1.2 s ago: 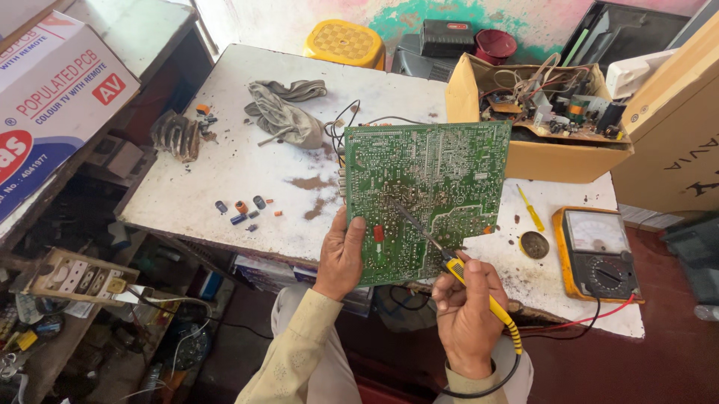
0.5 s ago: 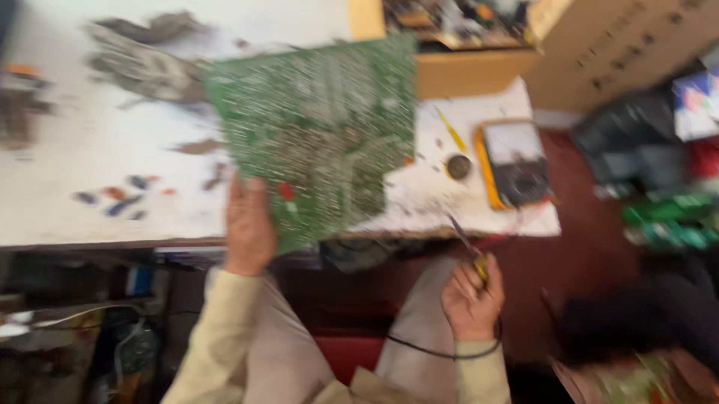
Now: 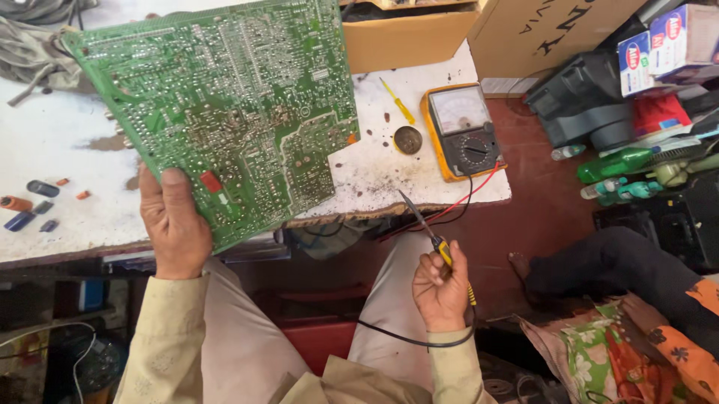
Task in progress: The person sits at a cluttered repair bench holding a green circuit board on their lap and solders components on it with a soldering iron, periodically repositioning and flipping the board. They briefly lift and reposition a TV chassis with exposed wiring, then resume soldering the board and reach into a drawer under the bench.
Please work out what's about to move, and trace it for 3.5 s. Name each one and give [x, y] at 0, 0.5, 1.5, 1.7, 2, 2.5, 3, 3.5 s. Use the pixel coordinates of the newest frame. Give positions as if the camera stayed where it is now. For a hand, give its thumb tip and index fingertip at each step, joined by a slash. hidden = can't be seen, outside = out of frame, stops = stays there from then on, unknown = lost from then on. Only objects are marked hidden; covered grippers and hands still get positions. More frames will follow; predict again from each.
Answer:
green circuit board: [230, 118] [259, 120] [293, 96] [296, 95] stops
yellow soldering iron: [440, 247] [428, 236] [437, 195] [425, 207] [404, 231] [433, 262] [431, 294] [392, 270]
wooden drawer of small parts: hidden hidden hidden hidden hidden hidden [186, 238] [208, 255]
left hand: [168, 171]/[179, 145] [180, 173]/[177, 146] [178, 115]/[196, 100] [170, 125]/[177, 111] [101, 236]/[131, 244] [217, 272]/[202, 263] [187, 204]/[192, 211] [214, 269]/[212, 275]
right hand: [457, 244]/[444, 248] [444, 232]/[432, 240] [465, 201]/[444, 202] [458, 211]/[434, 203] [435, 236]/[417, 228] [462, 265]/[444, 269] [466, 297]/[443, 297] [423, 272]/[402, 275]

